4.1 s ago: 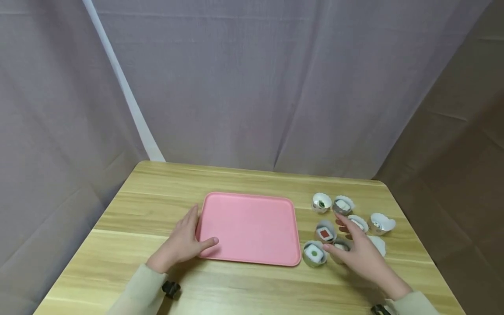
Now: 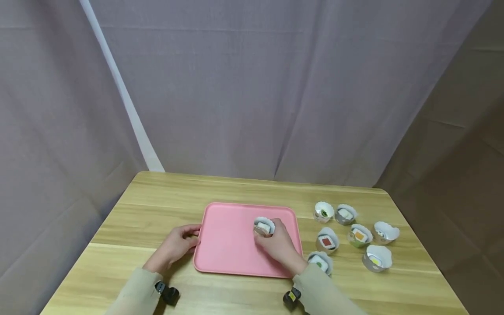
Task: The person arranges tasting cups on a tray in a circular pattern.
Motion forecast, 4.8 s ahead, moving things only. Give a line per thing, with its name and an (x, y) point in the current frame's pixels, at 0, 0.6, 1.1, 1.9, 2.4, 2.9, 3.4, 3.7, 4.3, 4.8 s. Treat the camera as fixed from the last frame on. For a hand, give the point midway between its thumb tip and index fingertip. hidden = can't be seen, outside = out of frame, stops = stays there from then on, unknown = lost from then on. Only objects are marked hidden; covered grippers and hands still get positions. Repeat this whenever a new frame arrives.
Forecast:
tasting cup with plain white cube: (264, 227) (259, 224) (252, 211) stops
right hand: (269, 229) (266, 224) (256, 212) (263, 210) (288, 217) (320, 240) (327, 250) (325, 253) (326, 259) (325, 265)

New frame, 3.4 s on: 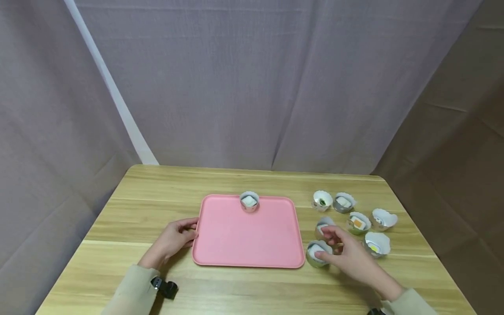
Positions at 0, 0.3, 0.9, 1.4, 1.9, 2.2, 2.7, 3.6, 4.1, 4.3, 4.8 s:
tasting cup with green dot topping: (317, 254) (317, 254) (317, 254) (319, 254) (319, 254) (319, 255) (320, 256) (305, 241) (293, 234) (286, 231) (275, 222)
right hand: (326, 240) (324, 243) (325, 249) (324, 254) (322, 254) (321, 254) (321, 254) (306, 241) (295, 234) (289, 231) (279, 224)

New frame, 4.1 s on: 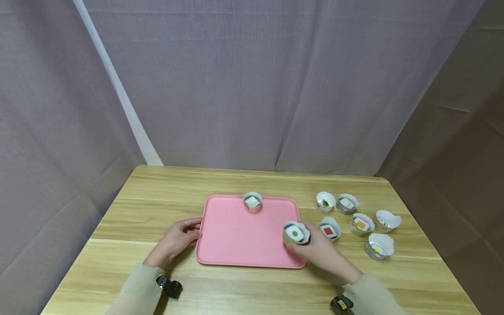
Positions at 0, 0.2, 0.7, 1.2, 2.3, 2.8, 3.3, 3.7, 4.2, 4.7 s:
tasting cup with green dot topping: (296, 234) (289, 231) (278, 222) (273, 214) (271, 210) stops
right hand: (298, 235) (292, 232) (282, 225) (278, 215) (276, 214) (287, 213) (317, 214) (330, 216) (335, 220) (331, 230)

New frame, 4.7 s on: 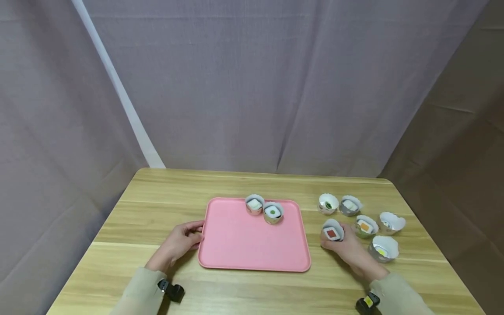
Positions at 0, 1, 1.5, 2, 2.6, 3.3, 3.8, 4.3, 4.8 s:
tasting cup with red square topping: (332, 232) (329, 225) (301, 222) (288, 225) stops
right hand: (334, 232) (327, 227) (306, 224) (293, 225) (291, 226) (291, 226) (290, 226) (290, 226) (309, 223)

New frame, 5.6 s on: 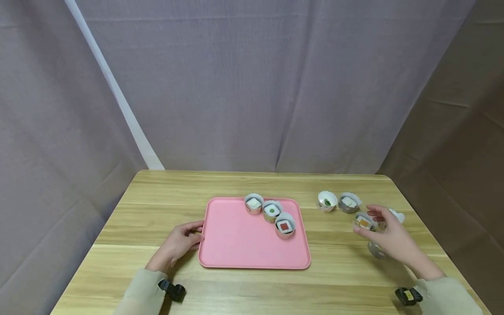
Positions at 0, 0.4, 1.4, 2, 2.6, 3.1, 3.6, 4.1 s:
tasting cup with yellow topping: (377, 249) (377, 249) (381, 244) (380, 242) (380, 241) (384, 234) (332, 228) (297, 244)
right hand: (368, 216) (387, 223) (382, 242) (381, 240) (381, 239) (383, 230) (334, 227) (300, 244)

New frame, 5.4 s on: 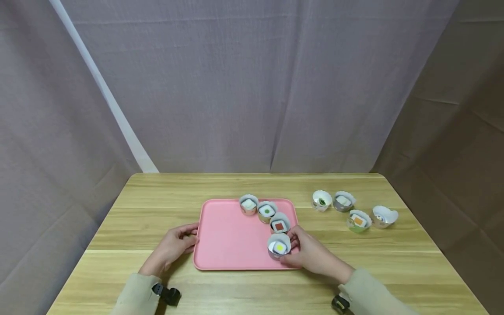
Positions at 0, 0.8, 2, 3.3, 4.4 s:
right hand: (291, 248) (293, 245) (362, 216) unknown

